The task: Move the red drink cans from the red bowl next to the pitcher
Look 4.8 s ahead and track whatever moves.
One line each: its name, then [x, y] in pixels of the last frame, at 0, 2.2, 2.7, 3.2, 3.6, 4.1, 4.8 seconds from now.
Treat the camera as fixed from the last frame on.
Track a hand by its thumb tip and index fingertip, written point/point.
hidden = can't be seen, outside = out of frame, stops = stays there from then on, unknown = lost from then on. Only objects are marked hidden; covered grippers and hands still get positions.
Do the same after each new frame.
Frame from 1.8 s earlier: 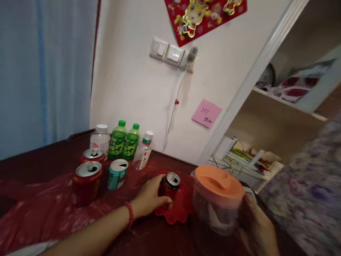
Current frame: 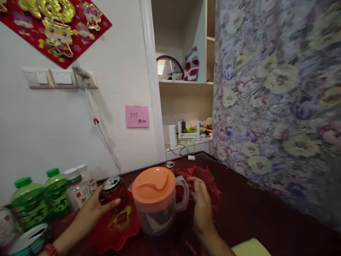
red drink can with dark rim: [114, 196] [118, 213] [118, 212] [120, 210] [120, 211] [122, 212] [123, 213]
clear pitcher with orange lid: [156, 201] hidden hidden [142, 198] [131, 201] [126, 204] [128, 204]
left hand: [121, 194]/[116, 183] [119, 228]/[119, 202] [120, 228]/[118, 199] [122, 228]/[119, 199] [123, 229]/[120, 200] [125, 230]/[122, 201] [126, 232]/[122, 202]

